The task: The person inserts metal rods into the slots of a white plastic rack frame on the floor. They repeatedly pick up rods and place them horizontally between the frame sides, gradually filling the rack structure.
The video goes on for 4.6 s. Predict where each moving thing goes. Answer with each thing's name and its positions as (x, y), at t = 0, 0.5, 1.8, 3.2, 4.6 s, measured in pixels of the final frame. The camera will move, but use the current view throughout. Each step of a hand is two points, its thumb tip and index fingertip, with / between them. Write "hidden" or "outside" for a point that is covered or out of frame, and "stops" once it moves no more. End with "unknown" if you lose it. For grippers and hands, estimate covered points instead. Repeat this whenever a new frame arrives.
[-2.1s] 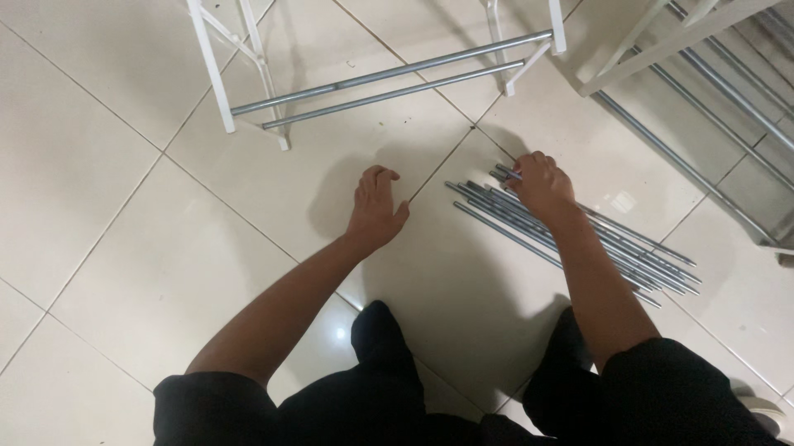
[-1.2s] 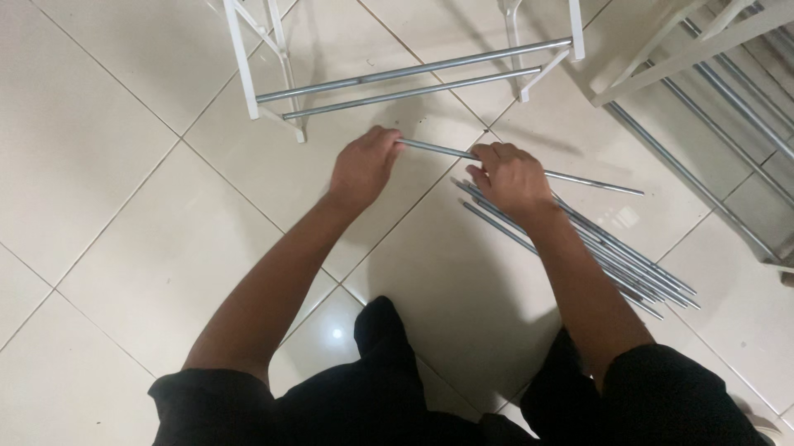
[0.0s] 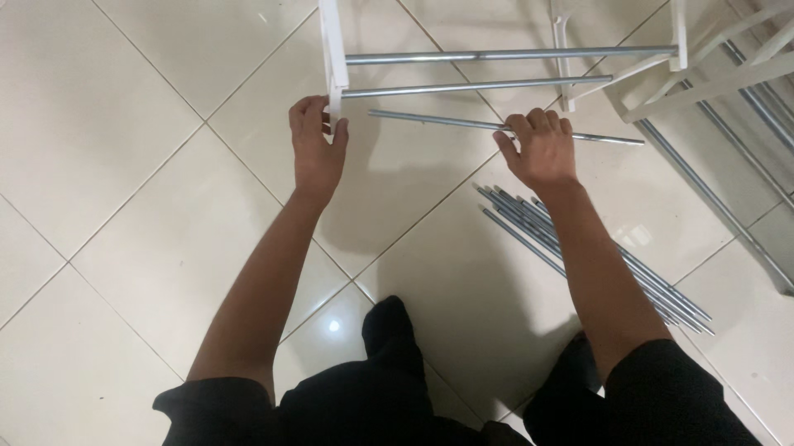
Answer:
white plastic rack frame: (502, 53) (512, 56) (516, 60) (510, 83) (533, 38)
silver metal rod: (506, 128) (488, 132) (476, 139) (482, 143) (508, 130)
left hand: (343, 123)/(333, 101) (343, 121)/(335, 100) (345, 131)/(331, 101) (344, 138)/(330, 140) (364, 121)/(351, 146)
right hand: (501, 136)/(512, 127) (478, 140)/(493, 134) (467, 147)/(479, 139) (461, 150)/(474, 141) (430, 140)/(446, 134)

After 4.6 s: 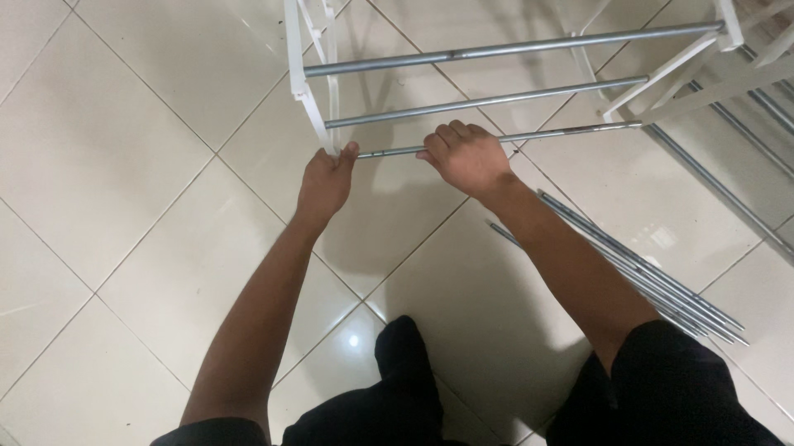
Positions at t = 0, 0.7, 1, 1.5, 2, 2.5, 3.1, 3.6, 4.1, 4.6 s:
white plastic rack frame: (509, 52) (521, 68) (506, 42) (528, 55) (499, 37) (521, 40) (530, 44) (529, 46) (525, 45) (518, 43)
silver metal rod: (496, 140) (487, 140) (500, 136) (490, 149) (509, 131) (497, 132) (503, 139) (480, 138) (479, 150) (472, 137)
left hand: (354, 145)/(346, 168) (352, 143)/(334, 138) (362, 147)/(332, 126) (362, 156)/(330, 120) (357, 158)/(345, 141) (360, 153)/(336, 121) (362, 141)/(355, 132) (352, 137)/(345, 124) stops
right hand: (420, 156)/(436, 149) (411, 151)/(422, 139) (410, 149)/(428, 147) (411, 157)/(422, 148) (408, 147)/(423, 144) (404, 150)/(415, 139) (403, 132)/(429, 157) (429, 147)/(444, 136) (443, 145)/(465, 163) (437, 140)/(448, 138)

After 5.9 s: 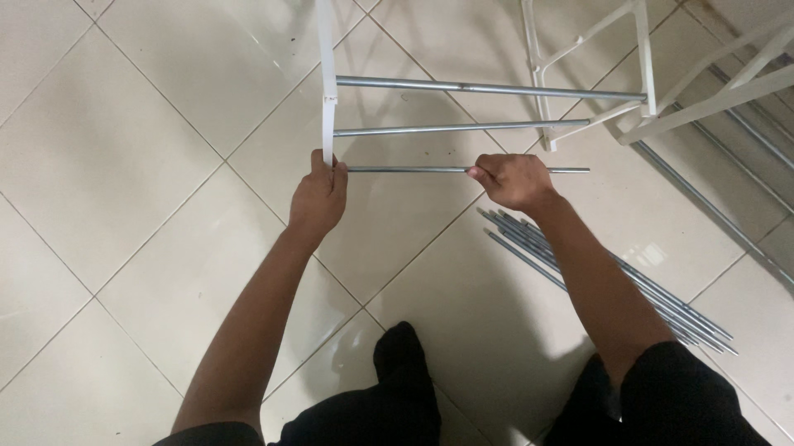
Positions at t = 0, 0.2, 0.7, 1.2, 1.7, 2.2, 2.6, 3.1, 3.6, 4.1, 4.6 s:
white plastic rack frame: (486, 84) (482, 88) (465, 97) (445, 117) (416, 125) (398, 111) (411, 65) (420, 60) (433, 57) (427, 60) (409, 62)
silver metal rod: (463, 170) (461, 172) (441, 174) (434, 180) (428, 189) (417, 188) (390, 132) (390, 129) (381, 123) (383, 124) (383, 131)
left hand: (344, 166)/(332, 165) (352, 176)/(330, 170) (342, 173)/(324, 163) (340, 187)/(308, 174) (398, 232)/(365, 202) (507, 197)/(486, 191) (507, 155)/(479, 151) (509, 153)/(478, 150) (531, 161)/(473, 159) (527, 159)/(472, 156) (526, 152)/(471, 154)
right hand: (469, 170)/(482, 177) (465, 169)/(480, 184) (519, 171)/(520, 164) (538, 167)/(545, 146) (537, 159)/(546, 149) (544, 157)/(552, 148) (549, 146)/(560, 127) (555, 139)/(559, 124) (555, 144)/(557, 132) (554, 146)/(554, 135) (545, 144)/(552, 135)

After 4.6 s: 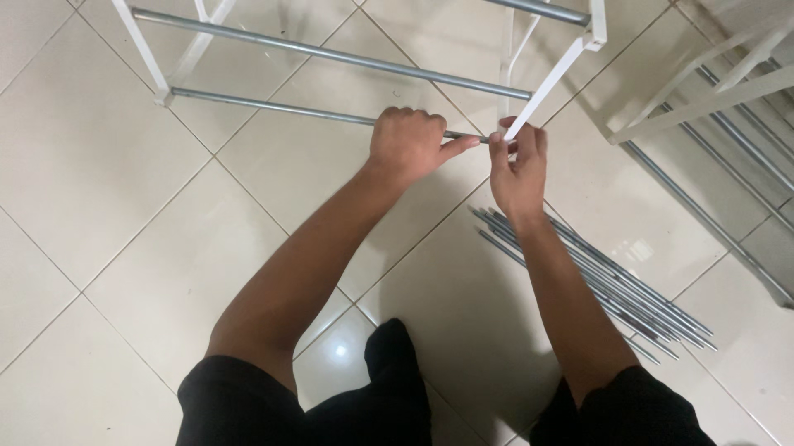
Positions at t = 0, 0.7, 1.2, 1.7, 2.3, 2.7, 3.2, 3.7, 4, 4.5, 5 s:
white plastic rack frame: (360, 47) (356, 47) (360, 47) (358, 54) (381, 114) (373, 119) (402, 101) (415, 99) (411, 100) (410, 111) (403, 114)
silver metal rod: (335, 116) (338, 124) (340, 122) (362, 138) (409, 161) (398, 159) (411, 161) (412, 179) (409, 177) stops
left hand: (476, 143)/(424, 145) (478, 141)/(429, 147) (479, 143)/(431, 147) (474, 141)/(451, 138) (296, 205)/(246, 200) (310, 193)/(285, 182) (324, 183)/(271, 174) (330, 192)/(276, 181) stops
right hand: (495, 136)/(503, 127) (500, 127)/(499, 128) (500, 125)/(493, 126) (492, 118)/(504, 135) (517, 122)/(531, 115) (507, 124)/(530, 113) (496, 137)/(535, 133) (530, 154)/(540, 151) (520, 154)/(532, 153) (480, 178)/(537, 157) (485, 179)/(525, 158)

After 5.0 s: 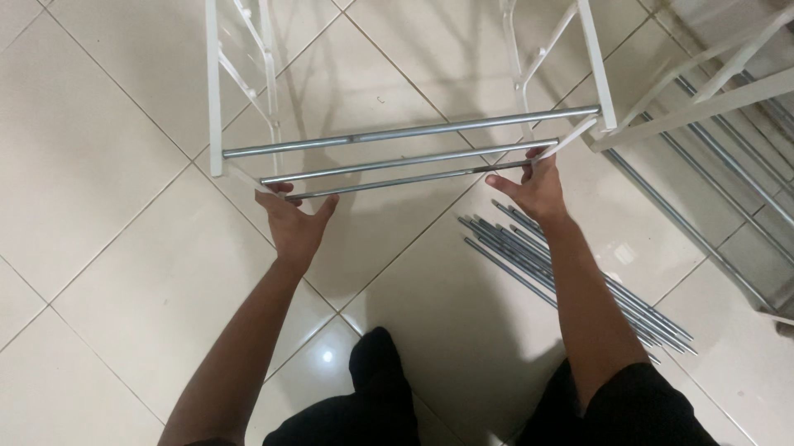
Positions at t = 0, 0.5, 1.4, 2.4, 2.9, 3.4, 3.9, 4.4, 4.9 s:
white plastic rack frame: (408, 114) (421, 115) (423, 106) (432, 112) (430, 138) (430, 138) (430, 138) (422, 139) (430, 128)
silver metal rod: (411, 180) (411, 183) (406, 171) (412, 173) (397, 191) stops
silver metal rod: hidden hidden (592, 274) (592, 274) (592, 274) (578, 269) (534, 307) (522, 270) (556, 248)
left hand: (335, 197)/(282, 186) (340, 199)/(286, 187) (337, 181)/(287, 164) (346, 184)/(287, 169) (353, 223)/(313, 192) (406, 266)/(406, 237) (285, 140)/(244, 115) (272, 141)/(262, 125) (278, 131)/(277, 121)
right hand: (489, 177)/(529, 155) (527, 155)/(538, 156) (499, 169)/(538, 147) (505, 164)/(541, 147) (522, 214)/(544, 190) (495, 228)/(502, 222) (433, 228)/(440, 217) (435, 173)/(446, 163) (440, 161)/(452, 151)

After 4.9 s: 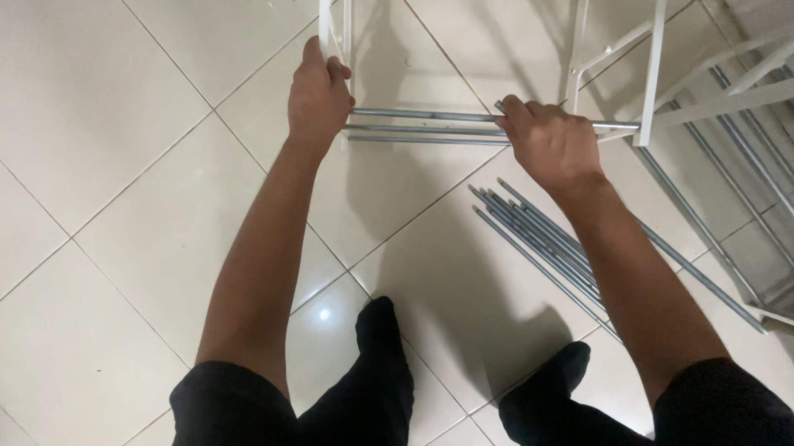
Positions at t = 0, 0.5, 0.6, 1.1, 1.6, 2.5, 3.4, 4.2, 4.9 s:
white plastic rack frame: (484, 93) (498, 70) (498, 62) (511, 80) (523, 104) (536, 109) (529, 119) (550, 92) (517, 105)
silver metal rod: (631, 218) (692, 156) (691, 150) (673, 173) (568, 121) (557, 116) (544, 113) (553, 135) (499, 156)
left hand: (333, 64)/(330, 54) (346, 32)/(338, 16) (346, 37)/(340, 24) (363, 48)/(342, 92) (384, 72)/(361, 75) (373, 54)/(383, 88) (356, 66)/(359, 79) (354, 91)/(351, 92) (330, 97)/(329, 99)
right hand: (500, 124)/(515, 116) (520, 92)/(527, 81) (514, 100)/(520, 90) (491, 144)/(493, 145) (420, 96)/(413, 77) (403, 98)/(411, 93) (375, 99)/(385, 87) (375, 120)/(381, 107) (431, 145)/(443, 136)

